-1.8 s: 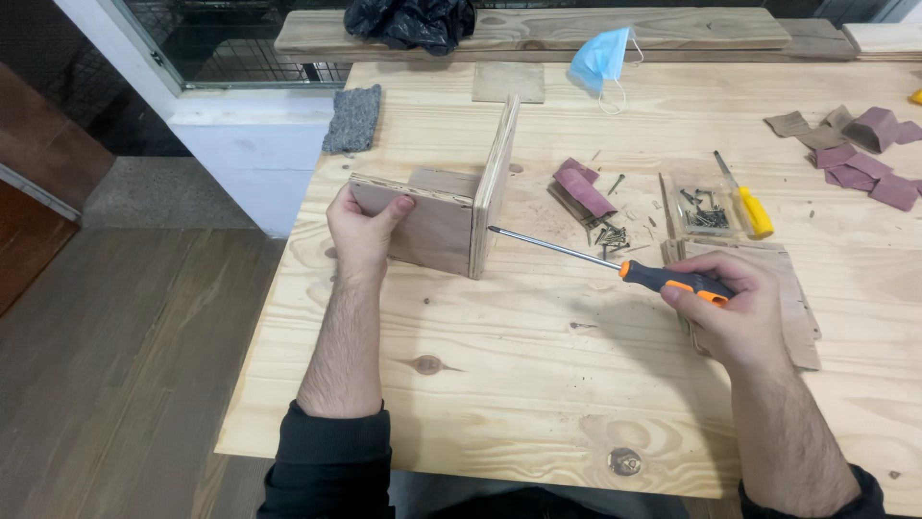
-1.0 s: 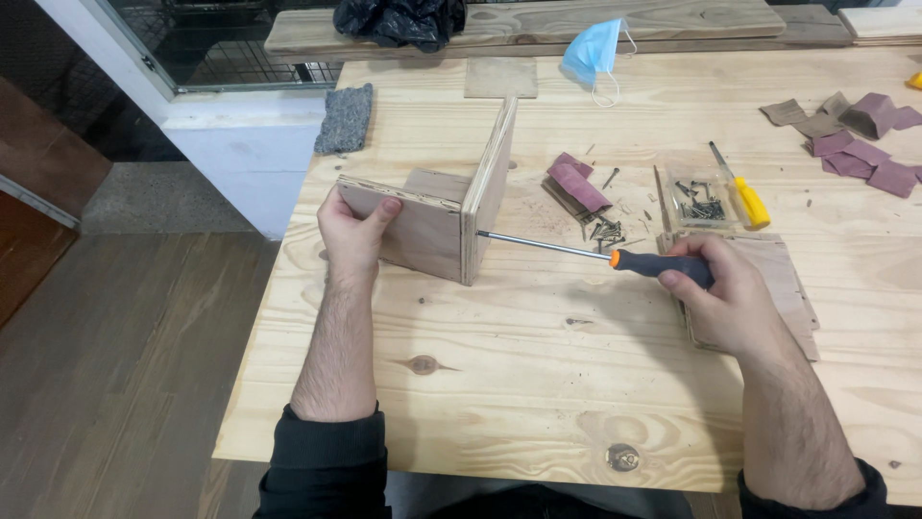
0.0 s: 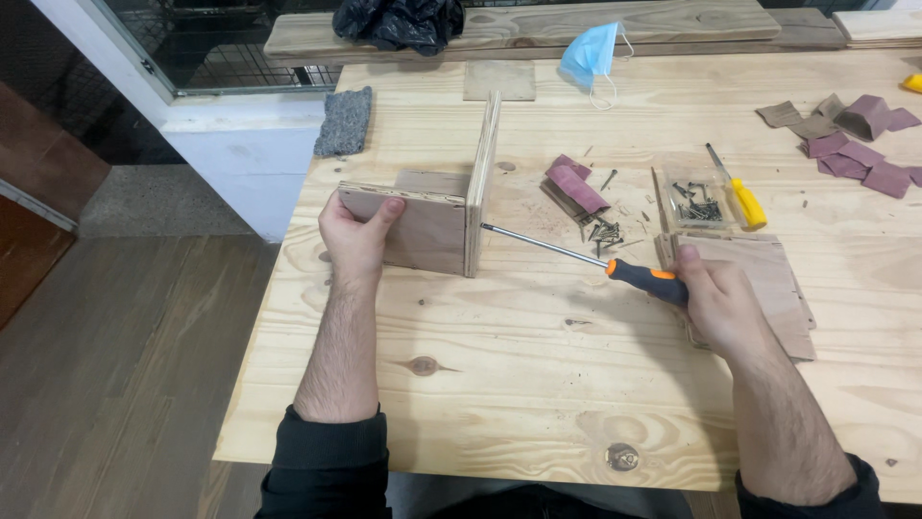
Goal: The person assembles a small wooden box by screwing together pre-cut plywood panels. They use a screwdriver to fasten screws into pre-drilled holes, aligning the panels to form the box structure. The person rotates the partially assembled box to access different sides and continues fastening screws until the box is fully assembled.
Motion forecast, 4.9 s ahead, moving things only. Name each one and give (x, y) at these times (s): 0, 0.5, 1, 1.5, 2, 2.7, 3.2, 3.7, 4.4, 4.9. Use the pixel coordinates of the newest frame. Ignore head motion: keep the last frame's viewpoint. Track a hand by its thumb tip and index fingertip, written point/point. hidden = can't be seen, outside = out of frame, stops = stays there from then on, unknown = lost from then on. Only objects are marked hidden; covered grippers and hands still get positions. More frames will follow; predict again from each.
black and orange screwdriver: (611, 267) (615, 248) (615, 250) (611, 263) (611, 261) (615, 251) (612, 261) (574, 315) (529, 333) (529, 333)
left hand: (400, 197)/(375, 191) (396, 196)/(371, 189) (396, 197)/(372, 192) (397, 198)/(374, 191) (397, 198)/(371, 190) (399, 196)/(374, 192) (398, 196)/(375, 190) (410, 197)/(378, 195) stops
right hand: (686, 243)/(661, 296) (702, 249)/(680, 229) (712, 235)/(666, 246) (686, 243)/(654, 267) (685, 245)/(652, 264) (665, 279)/(686, 244) (644, 288)/(647, 249) (612, 330)/(605, 299) (512, 264)/(518, 237) (498, 219)/(499, 217)

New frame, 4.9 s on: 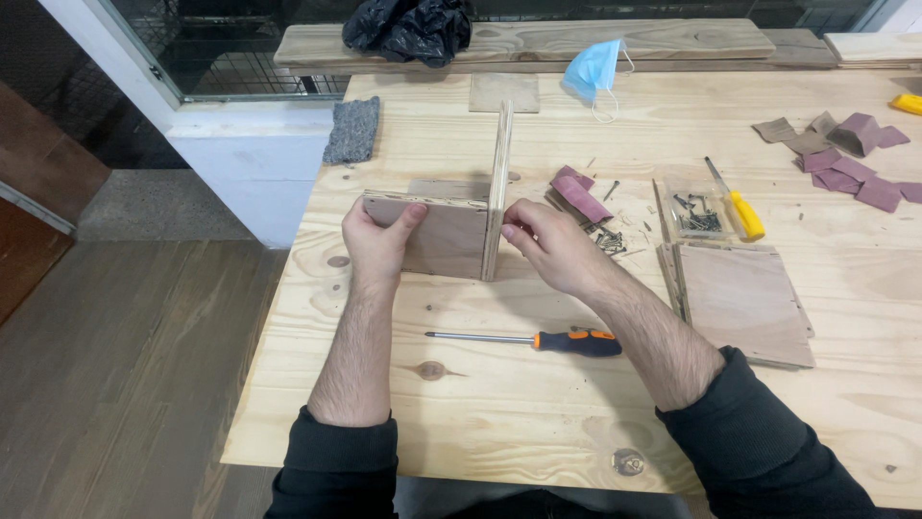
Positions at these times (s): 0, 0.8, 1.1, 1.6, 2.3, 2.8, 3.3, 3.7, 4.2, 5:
partly assembled plywood box: (455, 215) (457, 214) (481, 208) (501, 225) (502, 221) (481, 211) (461, 206) (455, 202) stops
black and orange screwdriver: (534, 340) (534, 340) (534, 340) (534, 340) (534, 340) (536, 340) (595, 284) (610, 258) stops
left hand: (428, 206)/(399, 205) (431, 264)/(414, 232) (463, 254)/(446, 223) (501, 262)/(498, 223) (495, 295)/(467, 247) (494, 277)/(467, 238) (485, 249)/(461, 212) (478, 240)/(455, 204) stops
right hand: (507, 228)/(507, 226) (612, 226)/(616, 224) (562, 257)/(571, 233) (552, 243)/(543, 225) (562, 238)/(583, 195) (580, 367)/(575, 331) (646, 294)/(633, 281) (653, 268)/(652, 261) stops

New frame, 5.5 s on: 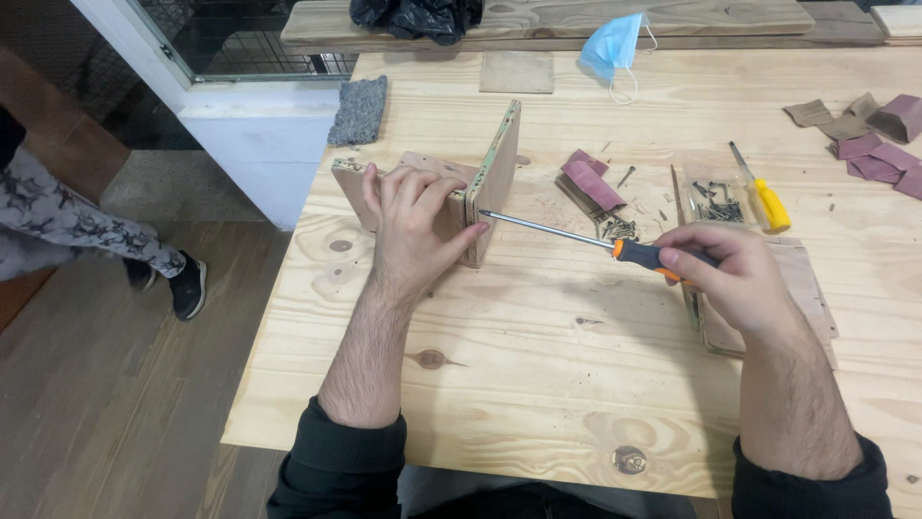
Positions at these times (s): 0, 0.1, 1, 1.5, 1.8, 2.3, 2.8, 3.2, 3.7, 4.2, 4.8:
right hand: (664, 255)/(657, 252) (664, 249)/(655, 256) (657, 273)/(653, 258) (649, 260)/(652, 242) (653, 266)/(642, 243) (648, 264)/(644, 249) (634, 264)/(644, 246) (631, 269)/(634, 245) stops

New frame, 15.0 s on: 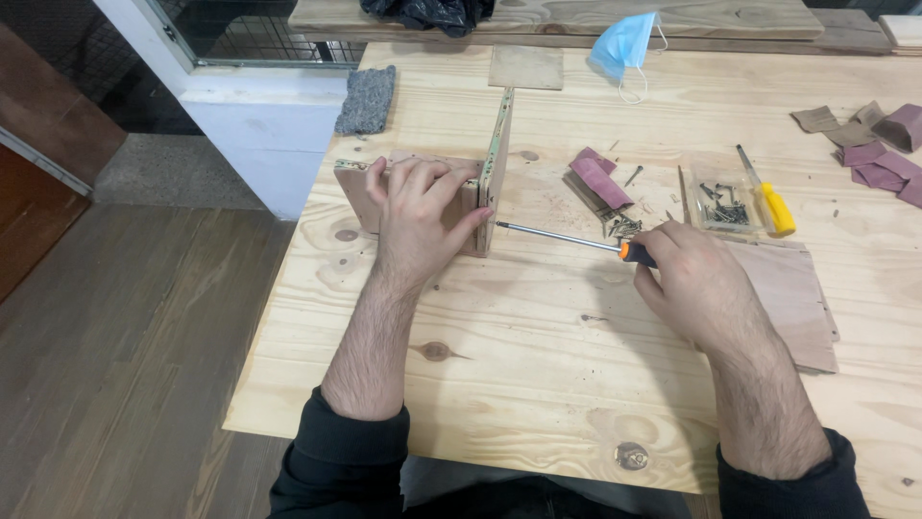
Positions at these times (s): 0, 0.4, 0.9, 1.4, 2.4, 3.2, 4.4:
black and orange screwdriver: (624, 251) (628, 254) (566, 299) (542, 318) stops
small metal screw: hidden hidden hidden hidden hidden (503, 197) (531, 198)
right hand: (645, 268)/(636, 246) (642, 266)/(644, 246) (581, 317)/(575, 291) (527, 315)/(534, 278) (611, 233)/(613, 218) (511, 212)/(506, 198) (542, 201)/(544, 202)

